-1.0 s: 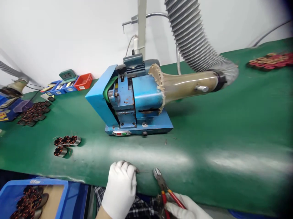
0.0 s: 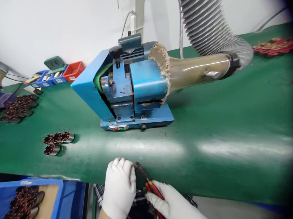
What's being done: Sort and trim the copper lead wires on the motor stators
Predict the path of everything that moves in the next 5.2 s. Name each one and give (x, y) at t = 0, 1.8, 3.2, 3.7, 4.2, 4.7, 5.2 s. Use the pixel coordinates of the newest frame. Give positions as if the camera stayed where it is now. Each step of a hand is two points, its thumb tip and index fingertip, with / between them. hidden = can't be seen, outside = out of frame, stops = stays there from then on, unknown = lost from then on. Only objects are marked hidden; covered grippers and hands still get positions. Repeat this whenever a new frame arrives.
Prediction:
copper-wound motor stator: (130, 167) (171, 157) hidden hidden (108, 157) (123, 155) (120, 161)
red-handled cutting pliers: (149, 183) (258, 115) (239, 116) stops
left hand: (129, 168)/(133, 170) (141, 166)/(142, 150) unknown
right hand: (146, 193)/(145, 189) (236, 119)/(241, 114) unknown

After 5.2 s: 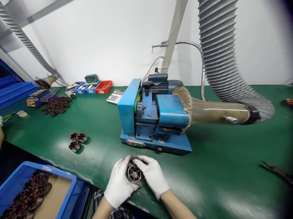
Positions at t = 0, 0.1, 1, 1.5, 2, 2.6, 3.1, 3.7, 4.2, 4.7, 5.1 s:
copper-wound motor stator: (134, 173) (134, 174) (134, 174) (133, 175) (135, 177) (134, 175) (134, 174) (135, 176) (134, 178) (134, 180) (134, 177)
left hand: (137, 181)/(132, 156) (138, 182)/(133, 160) (130, 184)/(132, 156) (139, 184)/(129, 154) (139, 187)/(131, 156) (138, 183)/(131, 157) (135, 184)/(132, 158) (138, 186)/(133, 160) (136, 178)/(135, 166) (133, 179)/(137, 170) (133, 178)/(135, 166)
right hand: (134, 160)/(134, 158) (143, 152)/(142, 153) (137, 179)/(132, 169) (135, 174)/(128, 171) (139, 148)/(138, 152) (146, 151)/(146, 153) (134, 161)/(133, 163) (146, 171)/(142, 167) (143, 196)/(133, 176) (138, 187)/(135, 184) (134, 181)/(132, 184)

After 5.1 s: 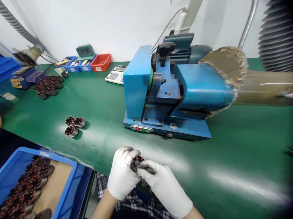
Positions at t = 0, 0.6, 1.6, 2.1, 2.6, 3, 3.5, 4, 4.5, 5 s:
copper-wound motor stator: (138, 164) (137, 165) (141, 165) (144, 166) (146, 165) (143, 163) (140, 168) (138, 181) (136, 176) (134, 181)
left hand: (137, 166)/(139, 153) (141, 172)/(140, 154) unknown
right hand: (139, 169)/(137, 172) (158, 155)/(154, 155) (148, 169)/(137, 160) (148, 164)/(153, 174) (157, 168)/(151, 168) (152, 167)/(146, 167) (160, 167)/(147, 167) (150, 168)/(151, 176) (149, 171)/(143, 173) (145, 164)/(145, 172)

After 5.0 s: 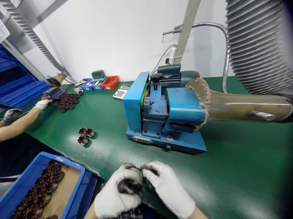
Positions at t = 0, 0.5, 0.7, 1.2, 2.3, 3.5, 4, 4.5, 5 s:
copper-wound motor stator: (133, 182) (132, 171) (129, 172) (139, 172) stops
left hand: (139, 192)/(141, 181) (134, 180)/(136, 165) (133, 179)/(132, 164) (139, 188)/(129, 158) (143, 182)/(141, 165) (144, 181)/(142, 178) (147, 185)/(139, 164) (146, 186)/(142, 168) (145, 188)/(141, 163)
right hand: (142, 169)/(143, 176) (148, 171)/(143, 174) (168, 162)/(159, 163) (138, 182)/(133, 166) (145, 150)/(144, 149) (145, 165)/(151, 174) (149, 168)/(149, 175) (152, 172)/(157, 181) (150, 180)/(142, 167)

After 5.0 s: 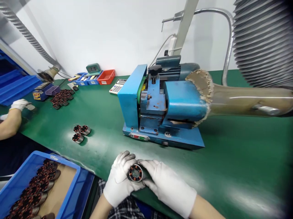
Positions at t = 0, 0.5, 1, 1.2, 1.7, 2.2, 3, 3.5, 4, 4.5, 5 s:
copper-wound motor stator: (136, 173) (135, 179) (136, 181) (136, 170) (134, 176) (132, 172) (129, 169) (130, 172) stops
left hand: (141, 185)/(138, 161) (142, 193)/(139, 167) (139, 190)/(137, 170) (132, 182)/(134, 175) (135, 188)/(137, 181) (131, 179)/(129, 170) (131, 179)/(131, 160) (135, 180)/(133, 162) (130, 182)/(130, 162) (132, 182)/(133, 165) (131, 181)/(132, 164)
right hand: (146, 178)/(139, 165) (149, 177)/(146, 185) (147, 171)/(152, 183) (146, 170)/(147, 180) (144, 171)/(146, 181) (141, 168)/(142, 175) (151, 161)/(149, 161) (144, 157)/(145, 164) (134, 166)/(134, 166) (142, 167)/(144, 173) (140, 175)/(135, 171)

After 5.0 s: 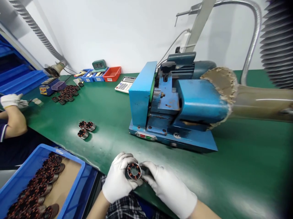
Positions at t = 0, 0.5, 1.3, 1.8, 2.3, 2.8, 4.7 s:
copper-wound motor stator: (134, 171) (135, 171) (140, 172) (140, 172) (137, 171) (135, 169) (136, 166)
left hand: (136, 179)/(138, 163) (138, 181)/(139, 163) (133, 182)/(144, 177) (142, 182)/(128, 153) (135, 178)/(138, 166) (133, 179)/(139, 171) (134, 175)/(142, 163)
right hand: (145, 174)/(140, 169) (146, 171)/(146, 176) (153, 167)/(154, 180) (150, 170)/(157, 182) (149, 170)/(151, 182) (155, 172)/(150, 176) unknown

